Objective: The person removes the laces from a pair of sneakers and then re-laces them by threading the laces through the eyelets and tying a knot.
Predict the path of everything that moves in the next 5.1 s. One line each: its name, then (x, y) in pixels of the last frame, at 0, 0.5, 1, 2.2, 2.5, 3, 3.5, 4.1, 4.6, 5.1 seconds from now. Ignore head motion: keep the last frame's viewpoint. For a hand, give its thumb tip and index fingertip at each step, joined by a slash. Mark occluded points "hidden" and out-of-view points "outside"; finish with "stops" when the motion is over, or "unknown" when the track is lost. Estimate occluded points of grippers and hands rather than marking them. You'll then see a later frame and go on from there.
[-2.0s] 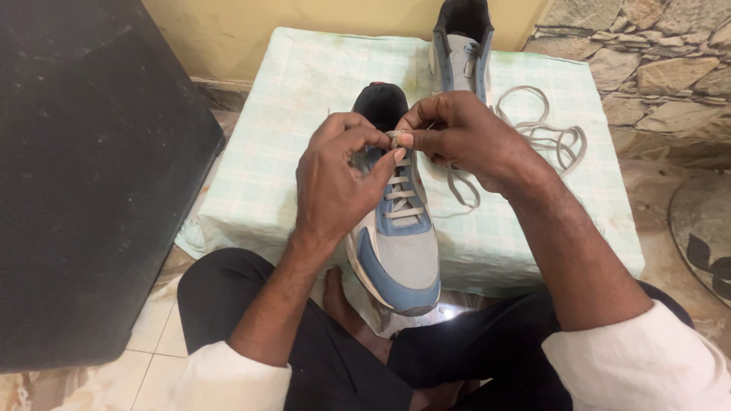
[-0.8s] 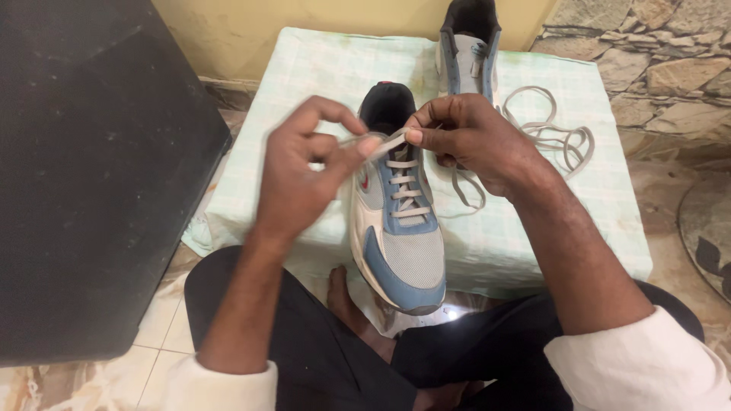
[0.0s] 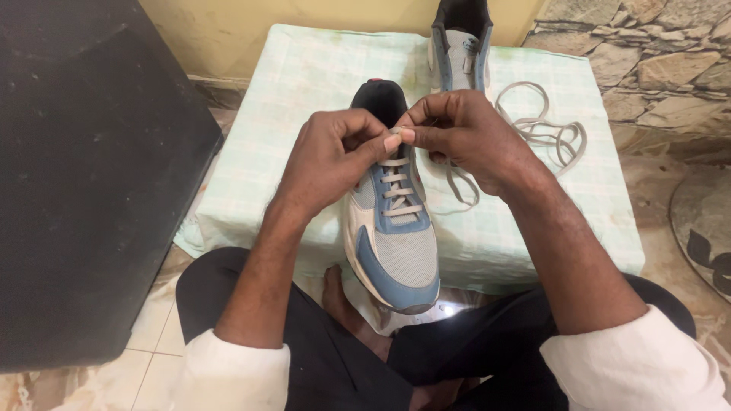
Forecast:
grey shoelace: (395, 169) (392, 165) (396, 169) (400, 167) (401, 166) (400, 161) (401, 162) (397, 143) (400, 179) (396, 158)
left hand: (394, 141)/(385, 152) (347, 146)/(340, 157) (352, 106)/(339, 125) (398, 135)/(403, 133) (402, 140)/(408, 135) (397, 139)/(401, 133) (391, 140)/(395, 133) (391, 140)/(393, 133) (382, 150)/(384, 150) (390, 131)/(390, 138)
right hand: (399, 136)/(402, 140) (428, 135)/(436, 138) (415, 113)/(430, 115) (420, 104)/(421, 109) (430, 97)/(428, 103) (434, 118)/(431, 119) (439, 117)/(444, 124) (383, 176)/(397, 183) (378, 130)/(378, 149) outside

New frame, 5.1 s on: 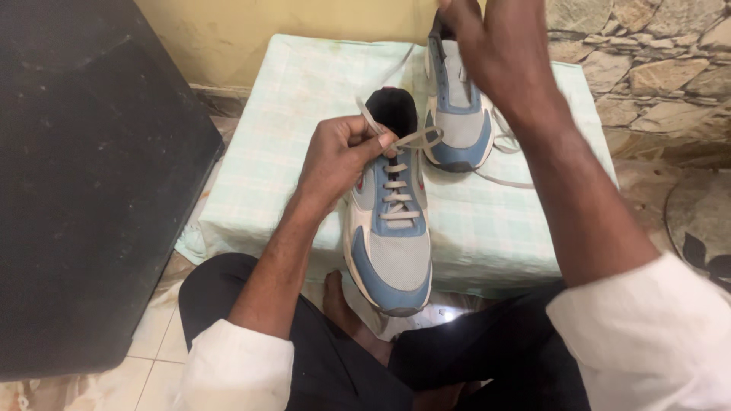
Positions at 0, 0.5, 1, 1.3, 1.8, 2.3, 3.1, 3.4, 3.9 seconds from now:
left hand: (390, 137)/(391, 144) (390, 138)/(384, 149) (390, 138)/(383, 146) (389, 138)/(385, 145) (396, 147)/(388, 150) (392, 147)/(387, 152) (392, 146)/(387, 150) (390, 141)/(386, 146) (393, 142)/(375, 117)
right hand: (431, 9)/(440, 0) (394, 147)/(402, 129) (397, 148)/(404, 132) (404, 149)/(408, 135) (389, 151)/(406, 149) (394, 155)/(406, 141) (401, 143)/(406, 136) (404, 142)/(405, 137) (398, 149)/(400, 133)

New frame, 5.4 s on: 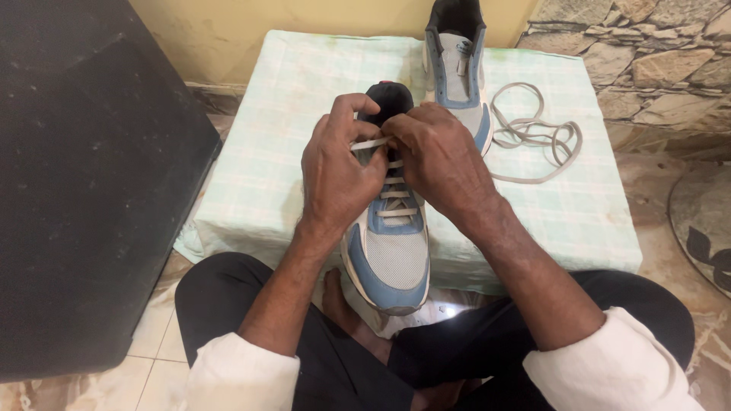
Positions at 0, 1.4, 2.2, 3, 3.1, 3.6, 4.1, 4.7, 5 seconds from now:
grey shoelace: (394, 169) (395, 167) (399, 167) (396, 166) (395, 166) (396, 164) (393, 161) (383, 34) (383, 34)
left hand: (385, 147)/(371, 106) (381, 155)/(376, 142) (390, 161)/(380, 152) (391, 152)/(372, 176) (389, 152)/(366, 180) (371, 147)/(347, 182) (363, 159)/(339, 188) (363, 212)/(333, 196) (376, 253)/(338, 210)
right hand: (397, 138)/(389, 132) (397, 144)/(400, 150) (398, 141)/(400, 145) (396, 142)/(399, 148) (397, 142)/(398, 148) (411, 139)/(418, 136) (416, 135)/(423, 133) (428, 210)/(445, 185) (402, 269)/(417, 219)

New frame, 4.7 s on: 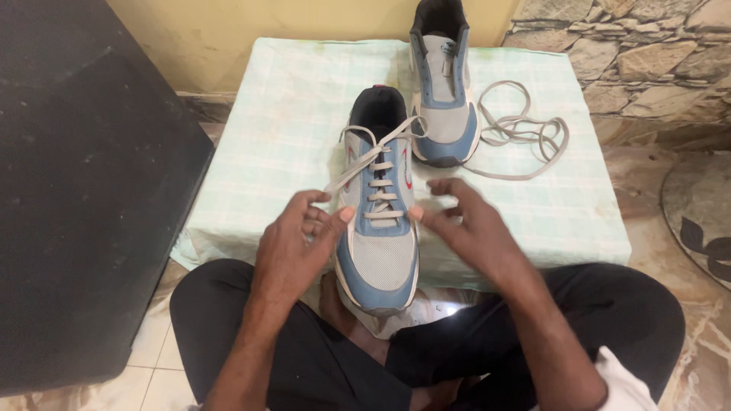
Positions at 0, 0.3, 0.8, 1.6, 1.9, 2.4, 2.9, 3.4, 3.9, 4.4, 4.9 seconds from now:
blue and grey sneaker: (378, 210) (374, 208) (367, 137) (363, 77) stops
blue and grey sneaker: (442, 86) (442, 86) (442, 86) (442, 86) (442, 86) (442, 86) (442, 82) (443, 89) (445, 147) (438, 164) (432, 170)
left hand: (353, 213)/(324, 199) (367, 253)/(330, 212) (355, 195)/(326, 152) (349, 115)/(329, 94) (350, 114)/(327, 100) (358, 108)/(341, 90) (454, 148)/(411, 95) (456, 157)/(419, 85) (445, 237)/(403, 158) (442, 251)/(399, 185) (437, 238)/(380, 172)
right hand: (416, 209)/(433, 184) (392, 266)/(407, 218) (379, 204)/(397, 155) (368, 120)/(389, 93) (367, 123)/(389, 91) (453, 111)/(486, 78) (454, 111)/(481, 102) (446, 126)/(470, 95) (440, 221)/(468, 156) (464, 210)/(469, 173) (477, 172)/(480, 165)

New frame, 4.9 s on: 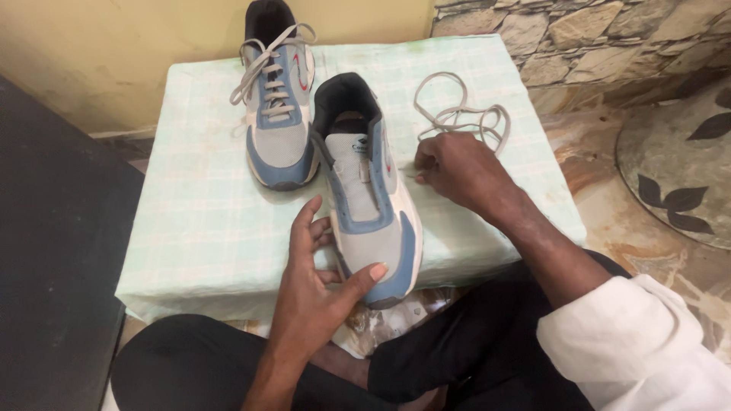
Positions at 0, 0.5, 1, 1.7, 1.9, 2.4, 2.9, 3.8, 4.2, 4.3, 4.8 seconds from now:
grey shoelace: (463, 121) (461, 115) (453, 113) (452, 83) (448, 85) (397, 99) (339, 153) (361, 165) (355, 193) (325, 173) (272, 168)
left hand: (381, 266)/(315, 200) (375, 266)/(320, 203) (336, 191)/(332, 158) (359, 150)/(357, 125) (342, 137)/(334, 113) (348, 165)/(347, 135) (322, 150)/(327, 138) (149, 132)/(149, 128) (339, 170)/(345, 170) (275, 150)/(276, 146) (48, 149)/(52, 157)
right hand: (422, 178)/(424, 170) (428, 156)/(434, 151) (415, 162)/(414, 154) (404, 121)/(401, 115) (405, 125)/(405, 118) (373, 147)/(379, 135) (357, 160)/(364, 150) (479, 143)/(481, 130) (392, 186)/(394, 175) (418, 176)/(419, 168) (518, 149)/(519, 138)

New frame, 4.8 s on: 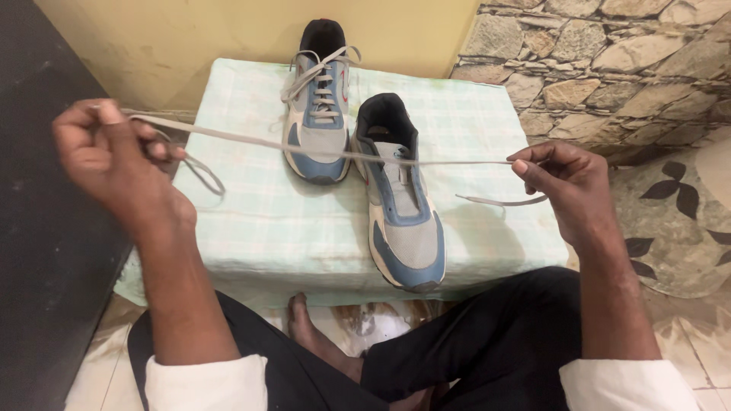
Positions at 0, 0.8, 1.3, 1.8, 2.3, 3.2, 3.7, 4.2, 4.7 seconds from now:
grey shoelace: (320, 153) (276, 172) (272, 193) (237, 210) (235, 206) (232, 202) (388, 136) (403, 136) (431, 154)
left hand: (119, 108)/(120, 116) (202, 100)/(199, 104) (240, 113)/(239, 115) (339, 138)/(345, 133) (350, 143)/(354, 119) (358, 138)/(368, 120) (372, 137)/(366, 132) (397, 135)/(391, 124) (420, 161)/(429, 164)
right hand: (515, 168)/(517, 159) (459, 169)/(460, 161) (418, 187)/(414, 176) (380, 152)/(379, 142) (371, 153)/(371, 143) (374, 147)/(377, 139) (463, 117)/(461, 110) (518, 127)/(523, 126) (459, 153)/(472, 135)

